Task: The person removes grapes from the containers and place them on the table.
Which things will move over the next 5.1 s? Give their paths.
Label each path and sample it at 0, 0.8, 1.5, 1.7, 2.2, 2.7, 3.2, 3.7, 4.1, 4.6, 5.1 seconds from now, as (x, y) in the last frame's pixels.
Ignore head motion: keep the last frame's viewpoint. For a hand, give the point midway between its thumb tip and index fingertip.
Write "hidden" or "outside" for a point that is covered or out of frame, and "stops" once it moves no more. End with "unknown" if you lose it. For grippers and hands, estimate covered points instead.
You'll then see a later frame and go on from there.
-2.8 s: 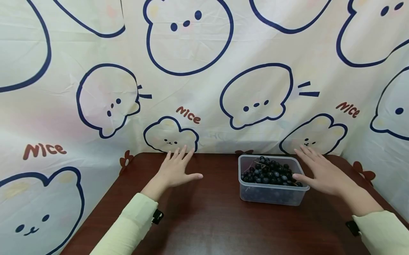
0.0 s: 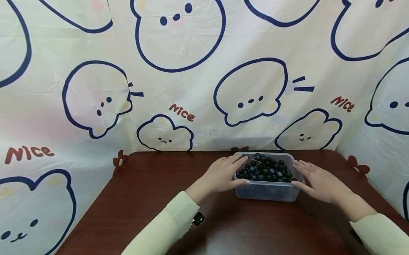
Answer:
left hand: (244, 170) (260, 170) (265, 174) (265, 175) (263, 175) (263, 174) (264, 171) (262, 173) (258, 175) (258, 174) (261, 172)

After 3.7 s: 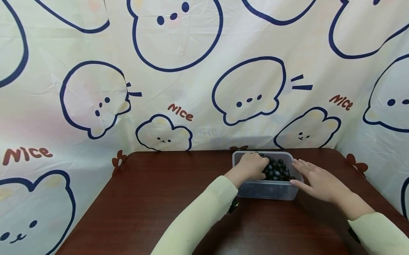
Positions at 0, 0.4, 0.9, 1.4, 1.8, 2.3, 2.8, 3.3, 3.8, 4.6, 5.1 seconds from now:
bunch of dark grapes: (271, 169) (271, 169) (270, 169) (272, 170) (271, 169) (270, 169) (269, 170) (268, 169) (269, 167) (262, 157) (248, 146)
left hand: (261, 172) (257, 174) (257, 173) (260, 171) (260, 167) (259, 162) (264, 163) (266, 161) (268, 158) (262, 149) (247, 137)

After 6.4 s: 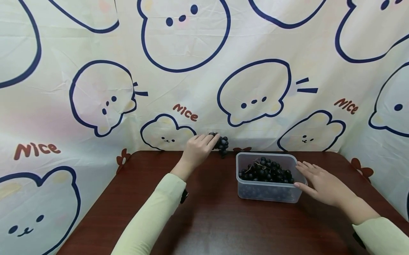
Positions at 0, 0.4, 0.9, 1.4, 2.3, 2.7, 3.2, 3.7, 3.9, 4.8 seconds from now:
bunch of dark grapes: (216, 144) (215, 151) (214, 156) (216, 158) (215, 162) (215, 161) (216, 160) (215, 161) (216, 161) (210, 164)
left hand: (213, 137) (211, 143) (210, 147) (210, 150) (206, 157) (206, 159) (208, 162) (208, 161) (209, 161) (219, 156)

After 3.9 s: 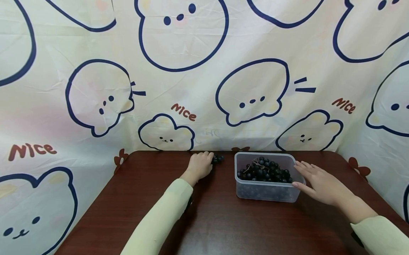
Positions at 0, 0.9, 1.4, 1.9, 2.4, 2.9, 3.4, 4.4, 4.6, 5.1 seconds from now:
bunch of dark grapes: (214, 161) (208, 164) (204, 166) stops
bunch of dark grapes: (264, 169) (264, 169) (264, 169) (264, 169) (264, 169) (264, 169) (264, 169) (278, 172) stops
left hand: (208, 160) (218, 156) (233, 155) (253, 159) (266, 166) (272, 168) (275, 168) (273, 172) stops

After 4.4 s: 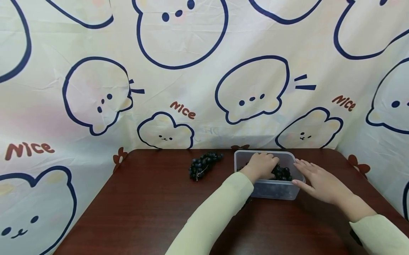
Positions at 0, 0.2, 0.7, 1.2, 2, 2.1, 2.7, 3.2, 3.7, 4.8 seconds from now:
bunch of dark grapes: (278, 171) (277, 172) (277, 172) (278, 171) (275, 169) (274, 169) (270, 167) (264, 163) (259, 158) (233, 145)
left hand: (273, 170) (272, 170) (272, 170) (271, 168) (271, 163) (271, 163) (270, 157) (266, 153) (260, 148) (230, 140)

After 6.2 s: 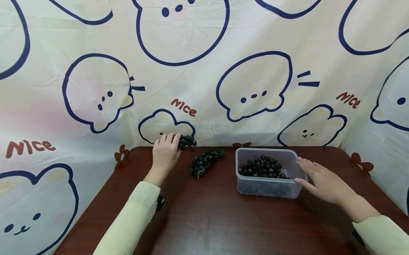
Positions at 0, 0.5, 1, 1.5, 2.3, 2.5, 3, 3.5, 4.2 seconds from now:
bunch of dark grapes: (181, 142) (174, 147) (176, 151) (179, 154) (180, 157) (180, 157) stops
left hand: (175, 140) (167, 143) (169, 149) (173, 154) (170, 157) stops

